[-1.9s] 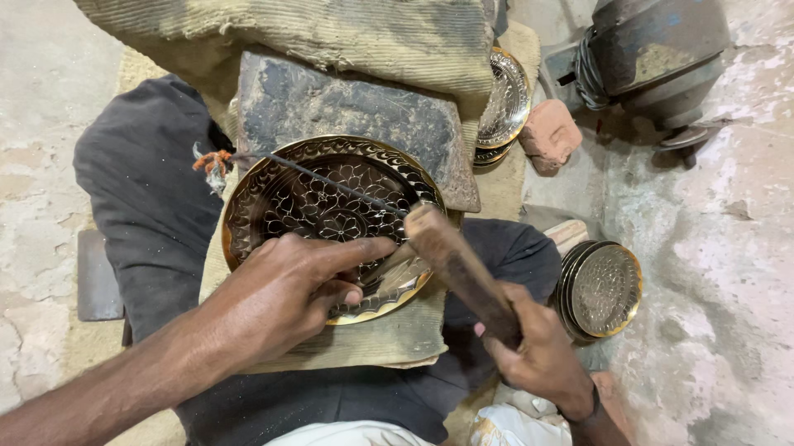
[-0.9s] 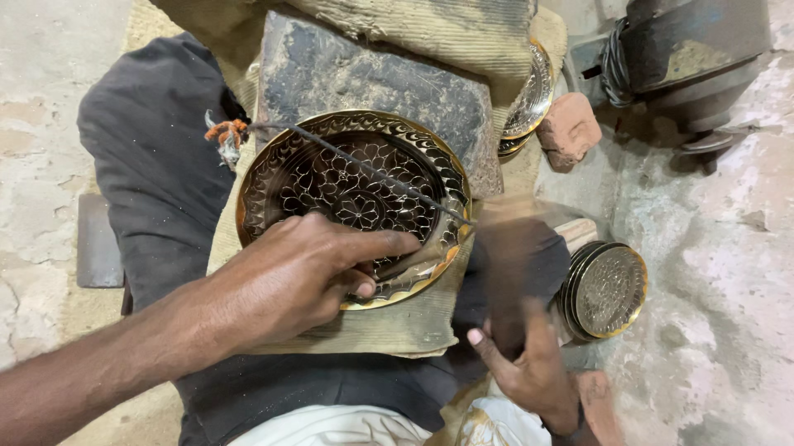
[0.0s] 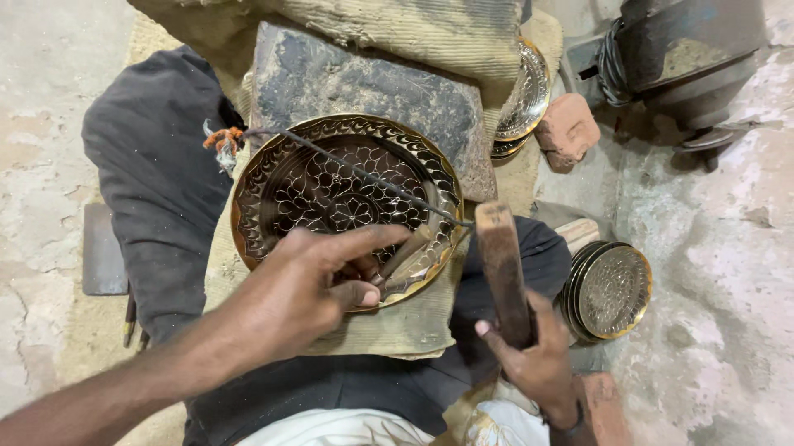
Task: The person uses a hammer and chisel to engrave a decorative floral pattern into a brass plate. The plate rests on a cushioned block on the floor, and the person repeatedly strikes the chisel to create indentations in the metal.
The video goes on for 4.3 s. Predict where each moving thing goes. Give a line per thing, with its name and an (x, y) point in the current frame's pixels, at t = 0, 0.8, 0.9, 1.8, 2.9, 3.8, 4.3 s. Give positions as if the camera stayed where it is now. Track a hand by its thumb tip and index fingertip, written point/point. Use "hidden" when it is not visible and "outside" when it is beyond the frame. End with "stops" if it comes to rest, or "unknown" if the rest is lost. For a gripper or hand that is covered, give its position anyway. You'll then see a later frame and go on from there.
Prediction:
wooden stick mallet: (504, 278) (516, 247) (523, 240) (553, 227) (461, 220) (561, 178) (478, 218)
left hand: (379, 298)/(414, 234) (382, 289)/(412, 234) (382, 285)/(411, 229) (370, 280)/(411, 227) (397, 287)/(421, 232) (391, 279)/(410, 218) (393, 278)/(416, 224)
right hand: (481, 326)/(511, 294) (503, 303)/(526, 263) (504, 290)/(531, 259) (513, 277)/(536, 244) (489, 302)/(491, 247) (508, 280)/(529, 252) (512, 297)/(507, 251)

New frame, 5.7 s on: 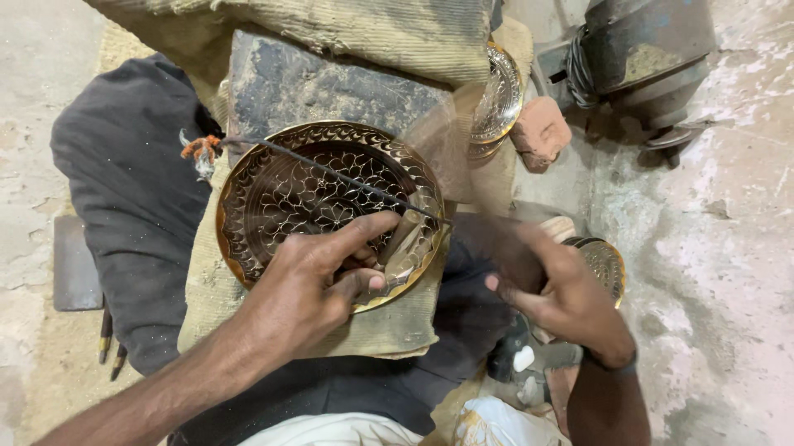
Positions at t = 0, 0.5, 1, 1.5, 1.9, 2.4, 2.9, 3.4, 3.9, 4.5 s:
wooden stick mallet: (486, 204) (469, 211) (523, 179) (473, 213) (482, 157) (447, 200) (438, 277) (538, 240) (448, 263) (483, 255)
small engraving chisel: (397, 239) (397, 242) (401, 242) (402, 244) (352, 214) (367, 252) (364, 267) (367, 256) (369, 258) (375, 258)
left hand: (381, 278)/(397, 218) (386, 277)/(400, 221) (384, 281)/(398, 222) (384, 278)/(402, 225) (359, 259)/(358, 188) (353, 286)/(385, 229) (333, 292)/(379, 244) (338, 291)/(376, 234) (342, 288)/(379, 234) (341, 286)/(382, 235)
right hand: (488, 292)/(493, 233) (519, 280)/(503, 227) (510, 255)/(536, 211) (529, 285)/(505, 223) (458, 253)/(482, 212) (422, 297)/(450, 257) (447, 338)/(461, 297) (468, 318)/(484, 288) (462, 323)/(473, 286) (460, 320)/(478, 293)

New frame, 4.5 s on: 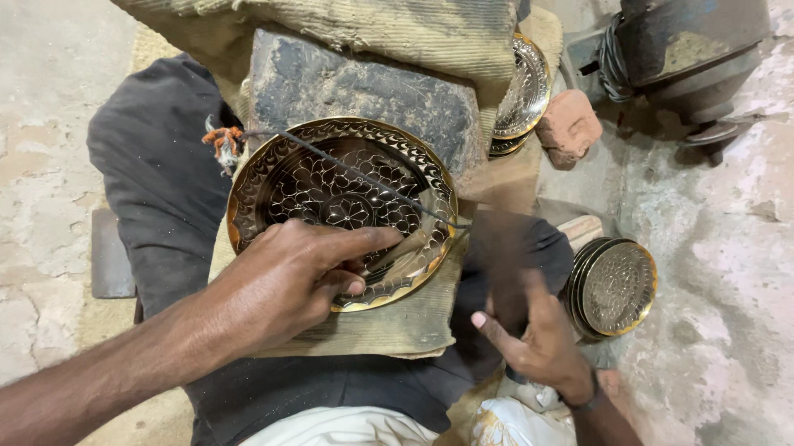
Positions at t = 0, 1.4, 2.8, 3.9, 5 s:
wooden stick mallet: (504, 254) (588, 243) (497, 256) (523, 234) (547, 217)
left hand: (359, 282)/(400, 233) (371, 287)/(409, 231) (340, 277)/(415, 229) (378, 283)/(405, 226) (381, 279)/(409, 223)
right hand: (478, 319)/(498, 292) (511, 310)/(534, 278) (493, 317)/(512, 279) (506, 293)/(528, 269) (504, 287)/(521, 251)

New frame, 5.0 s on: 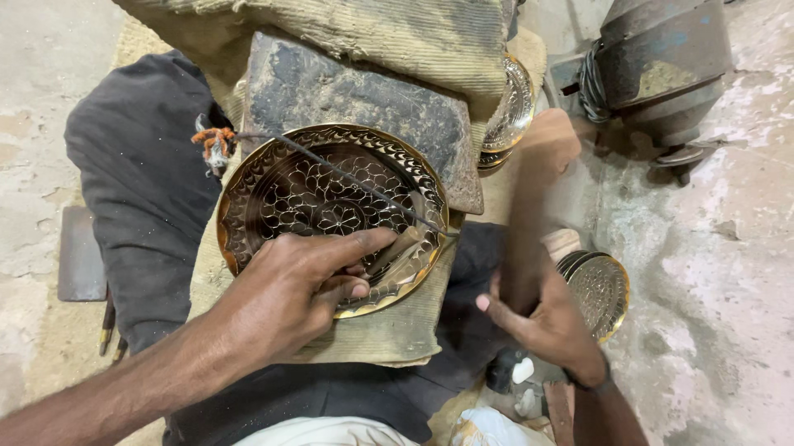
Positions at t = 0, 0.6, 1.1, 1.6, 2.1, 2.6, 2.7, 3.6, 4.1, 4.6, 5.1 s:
wooden stick mallet: (528, 229) (537, 204) (524, 214) (455, 236) (507, 215) (512, 215) (480, 222) (570, 176) (560, 165) (455, 226) (468, 217)
left hand: (366, 286)/(396, 231) (353, 294)/(385, 241) (371, 293)/(404, 241) (376, 290)/(394, 242) (370, 289)/(396, 234) (367, 285)/(401, 230) (374, 286)/(405, 231) (385, 291)/(409, 232) (377, 285)/(397, 228) stops
right hand: (487, 297)/(503, 261) (480, 291)/(503, 261) (480, 278)/(511, 245) (478, 301)/(488, 254) (489, 280)/(517, 246) (486, 290)/(502, 257) (494, 288)/(503, 246) (482, 284)/(500, 265) (494, 269)/(510, 243) (508, 295)/(490, 249) (519, 293)/(498, 241)

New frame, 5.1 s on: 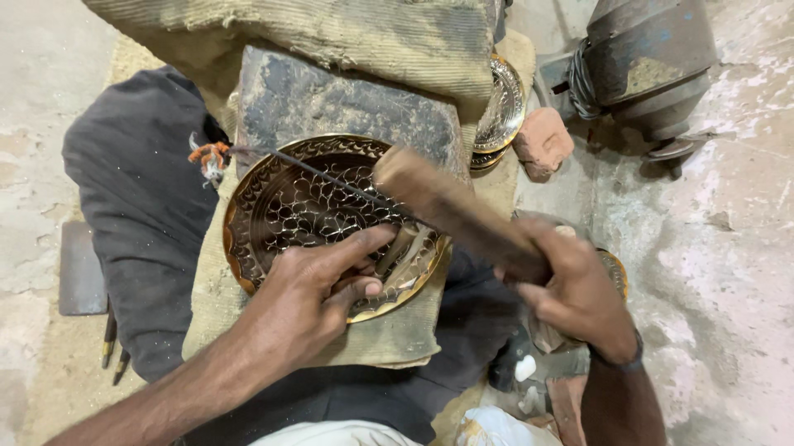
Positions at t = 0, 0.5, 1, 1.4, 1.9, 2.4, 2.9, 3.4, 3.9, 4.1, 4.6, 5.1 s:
wooden stick mallet: (464, 218) (514, 190) (501, 186) (487, 192) (442, 217) (463, 250) (447, 261) (530, 242) (447, 259) (449, 261) (479, 249) (471, 256)
small engraving chisel: (392, 254) (398, 255) (382, 259) (386, 277) (355, 259) (371, 267) (367, 269) (365, 255) (364, 258) (366, 260) (367, 259) (373, 263)
left hand: (376, 290)/(394, 231) (375, 288)/(403, 233) (391, 296)/(396, 254) (391, 307)/(406, 281) (370, 300)/(378, 263) (355, 308)/(381, 249) (354, 303)/(378, 255) (348, 292)/(366, 238) (346, 296)/(370, 240) (350, 292)/(372, 239) (353, 291)/(373, 241) (357, 304)/(376, 243)
right hand: (517, 291)/(495, 240) (499, 270)/(511, 224) (452, 268)/(463, 237) (438, 257)/(460, 232) (420, 287)/(446, 260) (447, 320)/(466, 274) (458, 320)/(467, 278) (471, 306)/(495, 263) (469, 322)/(466, 278) (470, 323)/(474, 279) (471, 308)/(491, 268) (470, 318)/(491, 272)

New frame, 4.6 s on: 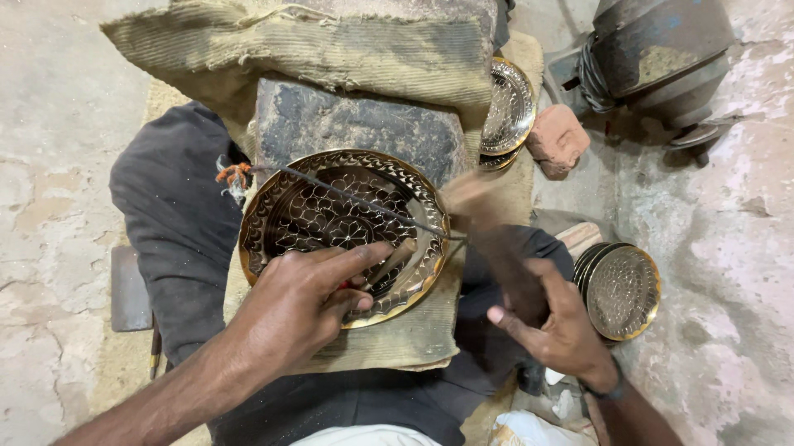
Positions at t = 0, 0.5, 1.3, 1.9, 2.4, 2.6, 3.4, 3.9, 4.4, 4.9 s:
wooden stick mallet: (499, 250) (492, 258) (505, 246) (476, 260) (521, 243) (492, 258) (483, 258) (514, 247) (551, 229) (482, 258)
small engraving chisel: (387, 266) (393, 270) (392, 263) (395, 264) (397, 268) (404, 269) (403, 262) (404, 261) (405, 264) (402, 269)
left hand: (375, 298)/(391, 248) (379, 311)/(395, 250) (380, 301)/(395, 245) (380, 301)/(398, 244) (370, 296)/(404, 243) (386, 306)/(413, 252) (391, 304)/(406, 243) (391, 300)/(404, 247) (389, 300)/(410, 246) (393, 300)/(413, 243)
right hand: (495, 310)/(513, 269) (495, 321)/(513, 273) (502, 316)/(510, 269) (503, 323)/(500, 278) (505, 310)/(517, 271) (503, 318)/(513, 275) (513, 317)/(509, 278) (518, 304)/(531, 265) (518, 303)/(530, 266) (517, 315)/(512, 268)

